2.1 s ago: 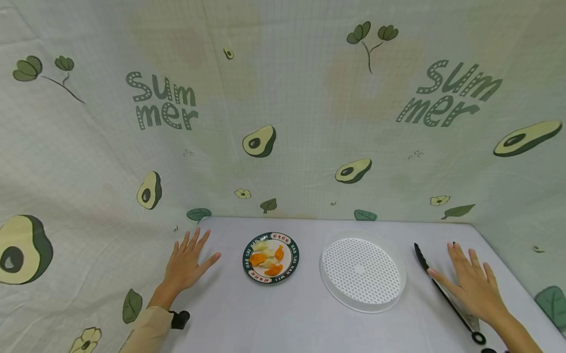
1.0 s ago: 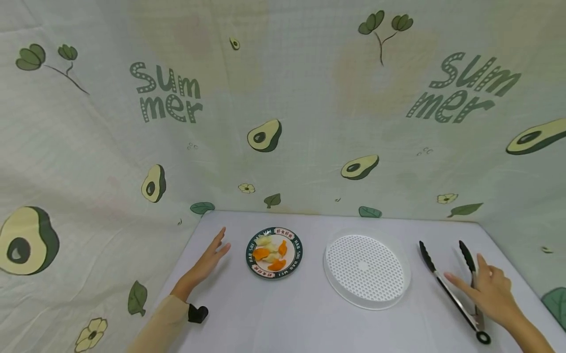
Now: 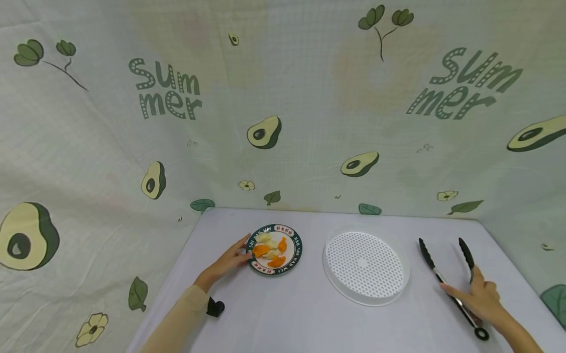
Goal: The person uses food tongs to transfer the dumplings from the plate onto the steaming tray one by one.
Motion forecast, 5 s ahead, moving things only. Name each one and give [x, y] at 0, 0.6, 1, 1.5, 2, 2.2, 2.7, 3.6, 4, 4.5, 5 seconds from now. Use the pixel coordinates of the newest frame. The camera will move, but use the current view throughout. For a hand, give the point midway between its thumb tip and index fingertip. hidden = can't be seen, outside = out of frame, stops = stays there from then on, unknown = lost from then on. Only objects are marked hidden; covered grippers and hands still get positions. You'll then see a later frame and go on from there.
black and steel food tongs: [459, 288] [458, 288] [457, 287] [455, 282] [440, 277] [428, 277] [393, 275] [338, 267] [328, 264] [320, 264] [316, 263]
right hand: [471, 280] [468, 280] [468, 280] [462, 272] [443, 270] [429, 270] [391, 270] [336, 269] [323, 267] [314, 267] [311, 267]

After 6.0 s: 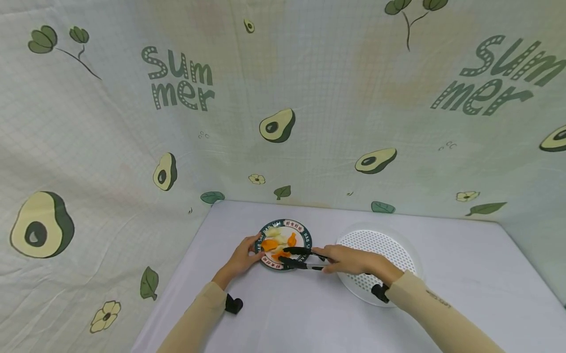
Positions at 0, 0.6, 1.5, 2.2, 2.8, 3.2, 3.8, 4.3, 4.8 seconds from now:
black and steel food tongs: [324, 261] [341, 254] [405, 258] [414, 259] [414, 257] [404, 254] [369, 254] [341, 252] [331, 253]
orange dumpling: [281, 255] [293, 240] [357, 233] [370, 238] stops
right hand: [318, 264] [335, 255] [403, 256] [412, 261] [413, 256] [403, 251] [366, 249] [338, 250] [327, 253]

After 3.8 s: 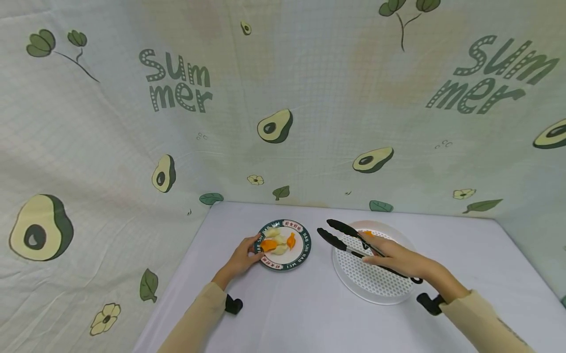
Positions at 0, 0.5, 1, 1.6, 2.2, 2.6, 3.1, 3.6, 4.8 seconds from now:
black and steel food tongs: [367, 252] [340, 251] [329, 252] [326, 252] [326, 253] [327, 253] [325, 253] [324, 253] [329, 252]
right hand: [364, 247] [337, 249] [325, 252] [322, 251] [323, 252] [324, 253] [323, 253] [321, 252] [327, 249]

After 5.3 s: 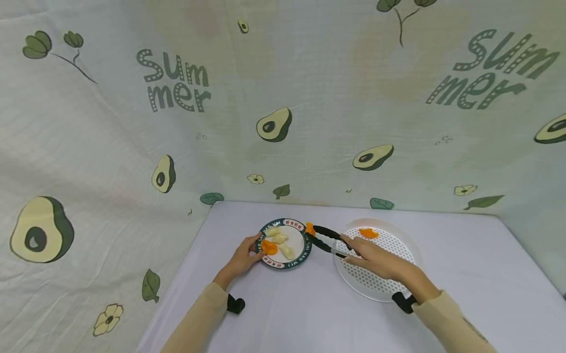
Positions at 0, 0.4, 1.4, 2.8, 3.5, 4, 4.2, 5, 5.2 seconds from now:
black and steel food tongs: [348, 251] [368, 256] [395, 263] [371, 257] [334, 262] [320, 270] [317, 272] stops
orange dumpling: [310, 228] [327, 230] [355, 238] stops
right hand: [346, 249] [366, 252] [392, 262] [367, 252] [331, 258] [317, 268] [315, 271] stops

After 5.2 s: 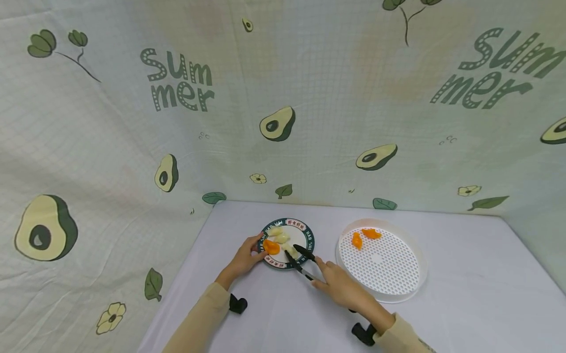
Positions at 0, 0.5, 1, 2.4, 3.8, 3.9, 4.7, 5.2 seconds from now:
black and steel food tongs: [317, 275] [317, 275] [323, 270] [384, 274] [385, 277] [381, 274] [325, 264] [307, 260]
pale cream dumpling: [292, 251] [292, 249] [295, 243] [348, 242] [353, 252] stops
right hand: [316, 274] [316, 275] [321, 270] [383, 272] [384, 275] [379, 272] [320, 263] [302, 260]

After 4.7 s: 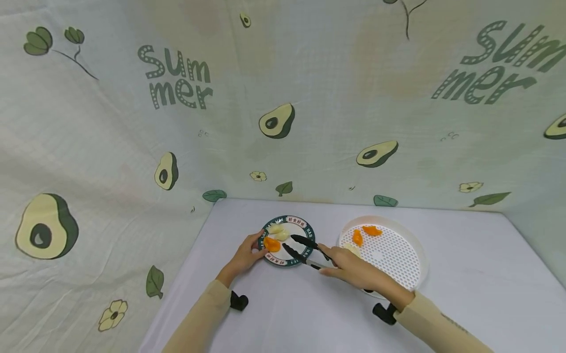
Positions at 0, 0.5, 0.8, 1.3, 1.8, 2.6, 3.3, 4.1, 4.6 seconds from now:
black and steel food tongs: [325, 262] [307, 258] [304, 256] [304, 256] [304, 255] [306, 254] [315, 253] [343, 256] [368, 259]
orange dumpling: [272, 244] [272, 244] [272, 244] [272, 244] [273, 243] [272, 241] [278, 236] [300, 234] [322, 232]
right hand: [320, 261] [302, 258] [299, 257] [299, 257] [300, 256] [302, 254] [312, 252] [339, 254] [365, 255]

